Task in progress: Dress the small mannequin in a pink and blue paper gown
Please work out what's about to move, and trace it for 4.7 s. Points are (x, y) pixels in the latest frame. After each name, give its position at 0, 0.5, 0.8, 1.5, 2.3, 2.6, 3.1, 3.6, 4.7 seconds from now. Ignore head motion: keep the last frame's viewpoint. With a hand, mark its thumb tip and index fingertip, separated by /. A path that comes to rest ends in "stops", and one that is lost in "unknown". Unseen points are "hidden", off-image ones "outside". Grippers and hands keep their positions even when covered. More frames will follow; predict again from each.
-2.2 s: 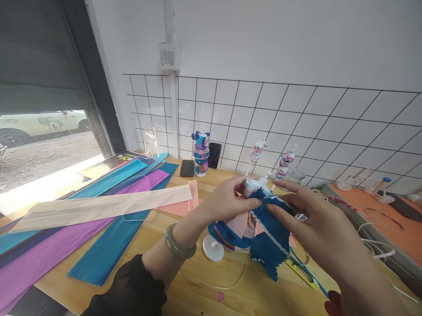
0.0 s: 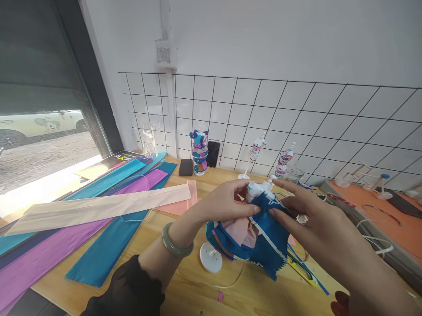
left hand: (264, 212)/(266, 196) (266, 209)/(265, 197) (265, 211)/(266, 197) (270, 217)/(268, 193) (270, 219)/(267, 194) (272, 220)/(265, 199) (268, 218)/(264, 203) (270, 218)/(268, 200) (263, 213)/(266, 198)
right hand: (272, 206)/(270, 182) (271, 206)/(269, 182) (272, 206)/(271, 183) (271, 208)/(269, 183) (276, 209)/(268, 182) (278, 210)/(269, 182) (278, 211)/(266, 198) (279, 210)/(267, 201) (277, 206)/(268, 192)

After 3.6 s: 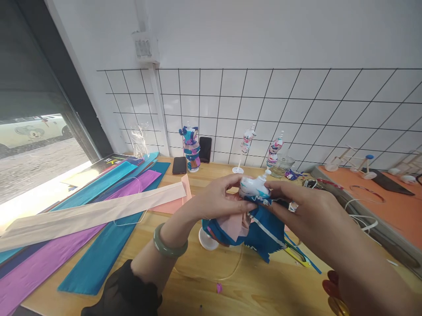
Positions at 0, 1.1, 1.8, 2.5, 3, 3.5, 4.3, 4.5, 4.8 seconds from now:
left hand: (258, 208)/(257, 190) (253, 204)/(256, 189) (250, 201)/(257, 191) (251, 204)/(255, 195) (253, 203)/(255, 193) (247, 198)/(250, 190) (252, 202)/(251, 188) (252, 200)/(251, 187) (254, 197)/(250, 187)
right hand: (268, 199)/(257, 192) (266, 196)/(257, 183) (262, 197)/(260, 186) (262, 198)/(259, 184) (262, 197)/(252, 184) (261, 201)/(255, 184) (261, 198)/(255, 200) (258, 201)/(252, 200) (256, 205)/(258, 216)

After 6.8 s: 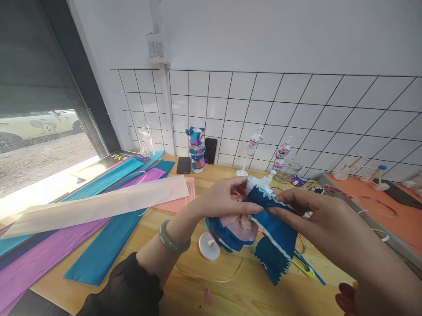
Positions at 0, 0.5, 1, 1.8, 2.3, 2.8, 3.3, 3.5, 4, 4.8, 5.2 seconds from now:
blue paper strip with white frayed edges: (277, 230) (274, 230) (267, 224) (272, 232) (273, 232) (269, 228) (269, 231) (268, 230) (267, 227) (268, 224) (270, 225)
left hand: (264, 214)/(259, 198) (265, 211)/(259, 198) (259, 208)/(256, 193) (263, 216)/(258, 198) (258, 210)/(259, 199) (256, 210)/(258, 199) (257, 213)/(257, 199) (264, 217)/(258, 198) (252, 206)/(255, 197) (249, 206)/(256, 184) (249, 206)/(255, 184)
right hand: (270, 206)/(274, 211) (270, 207)/(271, 212) (268, 216)/(264, 220) (268, 211)/(261, 217) (267, 207)/(269, 221) (265, 209)/(265, 220) (265, 205)/(267, 219) (262, 204)/(266, 219) (260, 210)/(257, 206) (260, 214)/(262, 227) (254, 215)/(262, 228)

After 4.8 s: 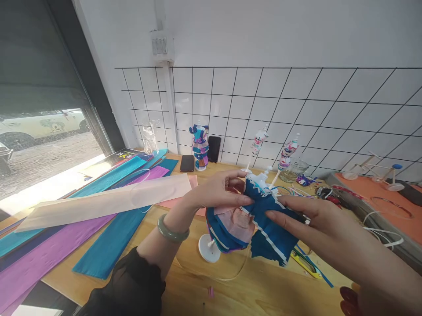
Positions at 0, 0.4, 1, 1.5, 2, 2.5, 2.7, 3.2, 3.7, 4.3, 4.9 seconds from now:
blue paper strip with white frayed edges: (274, 223) (276, 224) (280, 223) (269, 220) (272, 225) (271, 227) (272, 227) (273, 229) (273, 231) stops
left hand: (253, 204)/(260, 182) (254, 204)/(260, 182) (253, 204)/(256, 181) (255, 203)/(255, 180) (257, 205)/(258, 184) (259, 201)/(258, 184) (259, 205)/(259, 185) (258, 211)/(262, 187) (257, 211)/(264, 188) (260, 214)/(267, 193) (257, 207)/(267, 179)
right hand: (265, 213)/(267, 226) (259, 213)/(267, 228) (264, 220)/(271, 229) (260, 208)/(258, 213) (264, 210)/(265, 221) (264, 213)/(269, 228) (266, 212)/(271, 225) (267, 207)/(276, 222) (266, 205)/(281, 219) (266, 209)/(282, 223) (271, 218)/(275, 228)

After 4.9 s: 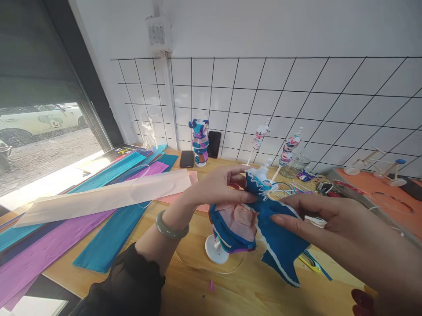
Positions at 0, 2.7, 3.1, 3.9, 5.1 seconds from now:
blue paper strip with white frayed edges: (278, 226) (280, 235) (280, 233) (270, 208) (248, 178)
left hand: (259, 202)/(268, 174) (271, 204)/(270, 187) (271, 205)/(269, 189) (269, 188)/(261, 185) (254, 165)/(247, 165)

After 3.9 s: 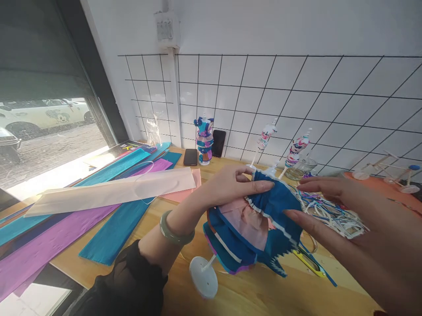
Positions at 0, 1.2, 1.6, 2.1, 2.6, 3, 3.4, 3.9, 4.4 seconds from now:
small mannequin in pink and blue skirt: (240, 224) (242, 210) (244, 213) (243, 213) (246, 209) (243, 205) (241, 205) (248, 203) (246, 203)
blue paper strip with white frayed edges: (278, 209) (255, 178) (260, 181) (262, 180) (264, 178) (265, 180) (261, 182) (262, 179) (262, 179)
left hand: (277, 189)/(268, 186) (262, 165)/(254, 165) (269, 173)/(255, 164) (274, 179)/(262, 166) (268, 191)/(270, 167) (264, 187)/(267, 160) (256, 182)/(261, 162) (255, 180)/(267, 166) (269, 191)/(268, 178)
right hand: (298, 211)/(301, 189) (269, 189)/(278, 190) (268, 188)/(273, 198) (266, 189)/(271, 202) (266, 190)/(268, 203) (272, 191)/(271, 206) (270, 192)/(270, 207) (272, 189)/(260, 192) (269, 191)/(261, 204)

